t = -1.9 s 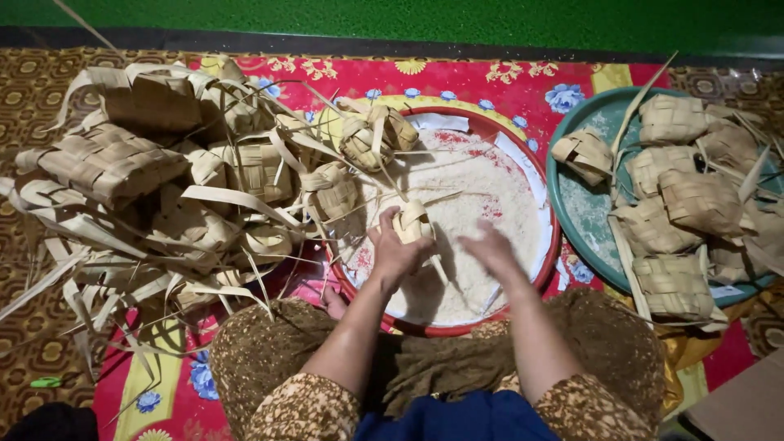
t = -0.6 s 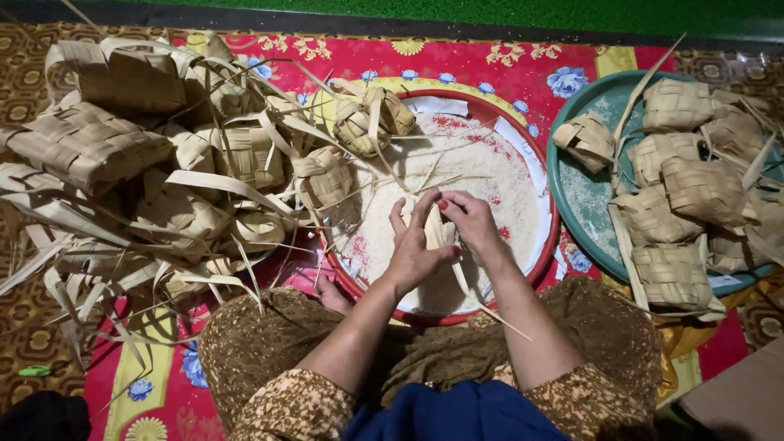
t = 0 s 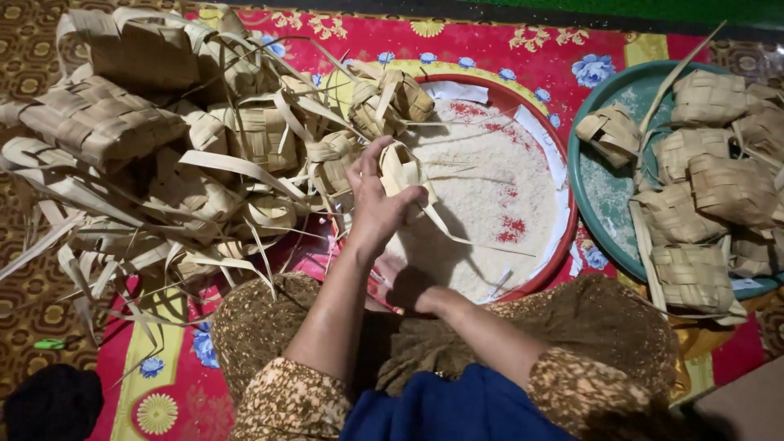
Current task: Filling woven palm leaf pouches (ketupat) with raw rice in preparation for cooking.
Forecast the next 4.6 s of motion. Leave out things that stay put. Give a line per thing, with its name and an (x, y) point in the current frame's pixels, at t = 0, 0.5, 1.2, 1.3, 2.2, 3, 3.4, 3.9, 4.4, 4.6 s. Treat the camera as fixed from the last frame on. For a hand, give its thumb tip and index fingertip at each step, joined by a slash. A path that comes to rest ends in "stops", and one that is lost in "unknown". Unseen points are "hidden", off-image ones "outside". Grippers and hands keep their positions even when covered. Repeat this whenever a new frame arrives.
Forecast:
small woven palm leaf pouch: (401, 174) (404, 170) (406, 177) (416, 190) (442, 217) stops
left hand: (430, 195)/(393, 138) (430, 191)/(392, 132) (434, 197)/(399, 144) (439, 210)/(410, 160) (466, 239)/(446, 193) stops
right hand: (375, 288)/(379, 261) (380, 263)/(389, 234) (441, 294)/(447, 280) (451, 250)/(446, 234) (508, 156)/(484, 162) (478, 186)/(471, 188) (509, 156)/(484, 165) (477, 216)/(490, 217) (514, 163)/(494, 168) (509, 155)/(479, 163)

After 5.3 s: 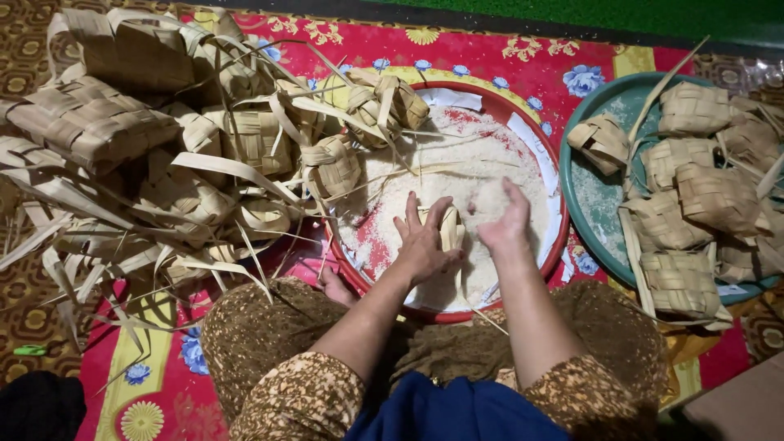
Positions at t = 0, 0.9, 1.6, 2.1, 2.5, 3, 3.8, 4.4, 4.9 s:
left hand: (464, 251)/(451, 197) (462, 255)/(443, 194) (455, 262)/(437, 198) stops
right hand: (511, 184)/(499, 183) (451, 192)/(442, 190) (476, 196)/(467, 196) (512, 158)/(485, 164) (463, 272)/(474, 218) (489, 209)/(498, 193) (512, 160)/(492, 162) (525, 168)/(516, 169) (497, 177)/(483, 178)

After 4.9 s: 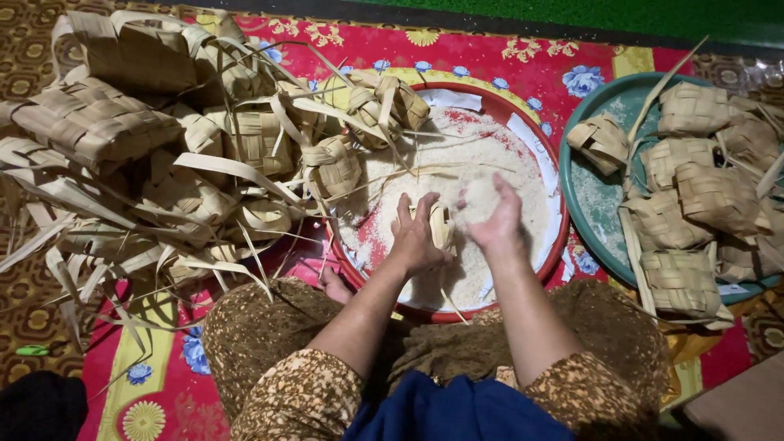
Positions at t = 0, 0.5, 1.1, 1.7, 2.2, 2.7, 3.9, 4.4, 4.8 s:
right hand: (498, 177)/(484, 178) (510, 160)/(481, 167) (459, 190)/(451, 187) (522, 153)/(499, 161) (491, 207)/(497, 212) (505, 174)/(490, 177) (476, 187)/(466, 187) (518, 153)/(488, 161) (489, 197)/(493, 209)

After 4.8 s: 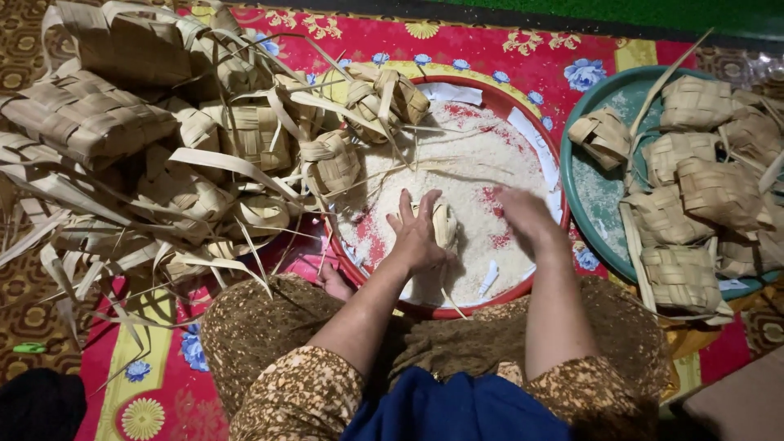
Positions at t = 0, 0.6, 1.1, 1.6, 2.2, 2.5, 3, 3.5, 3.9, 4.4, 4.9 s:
small woven palm leaf pouch: (441, 224) (441, 225) (434, 220) (405, 202) (412, 180) (411, 194) (439, 218) (442, 226) (442, 225) stops
left hand: (455, 261)/(439, 195) (453, 260)/(438, 199) (447, 254)/(434, 199) (418, 229)/(399, 175) (422, 213)/(401, 138) (423, 222)/(406, 153) (454, 248)/(436, 188) (452, 256)/(437, 196) (454, 258)/(436, 201) (465, 242)/(441, 191) (462, 250)/(440, 195)
right hand: (490, 192)/(494, 203) (502, 157)/(489, 166) (475, 219)/(473, 227) (426, 285)/(416, 252) (384, 285)/(358, 258) (413, 220)/(412, 193) (537, 186)/(537, 184) (502, 170)/(487, 172) (481, 171)/(465, 180) (449, 205)/(444, 207) (467, 185)/(477, 162)

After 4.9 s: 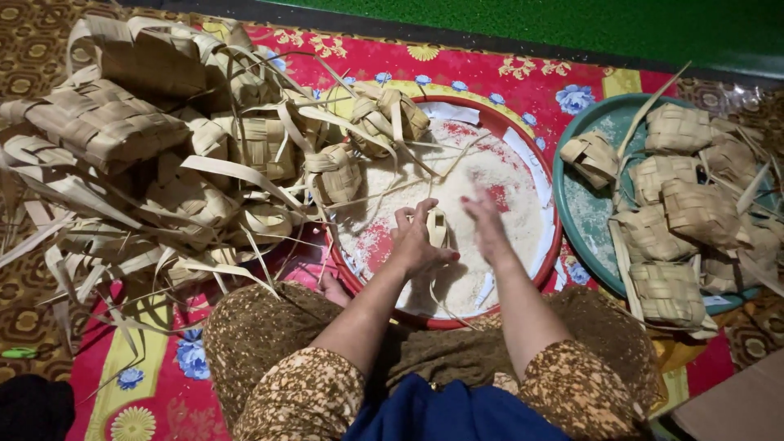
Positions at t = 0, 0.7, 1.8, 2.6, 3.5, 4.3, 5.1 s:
right hand: (464, 195)/(474, 173) (505, 166)/(483, 174) (501, 172)/(482, 178) (494, 187)/(480, 180) (468, 183)/(454, 182) (484, 188)/(489, 173) (479, 171)/(466, 183)

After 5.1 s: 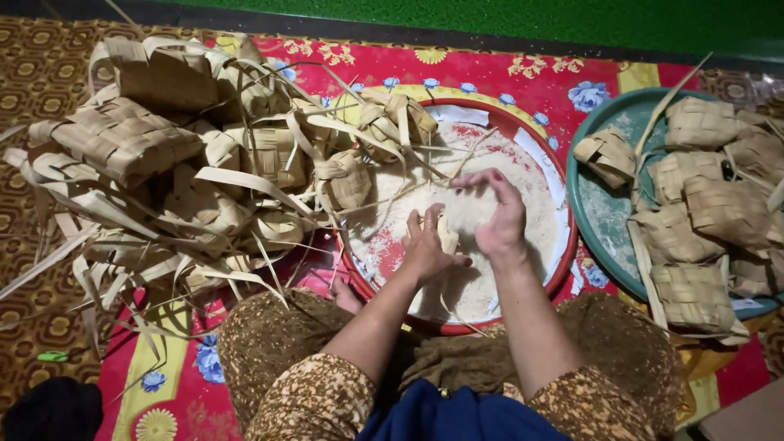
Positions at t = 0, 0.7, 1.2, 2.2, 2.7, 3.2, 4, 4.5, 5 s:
right hand: (490, 175)/(476, 187) (443, 230)/(445, 228) (474, 212)/(468, 216) (499, 182)/(486, 192) (505, 188)/(506, 180) (456, 209)/(458, 206) (461, 198)/(455, 202) (441, 218)/(443, 239) (452, 217)/(450, 212)

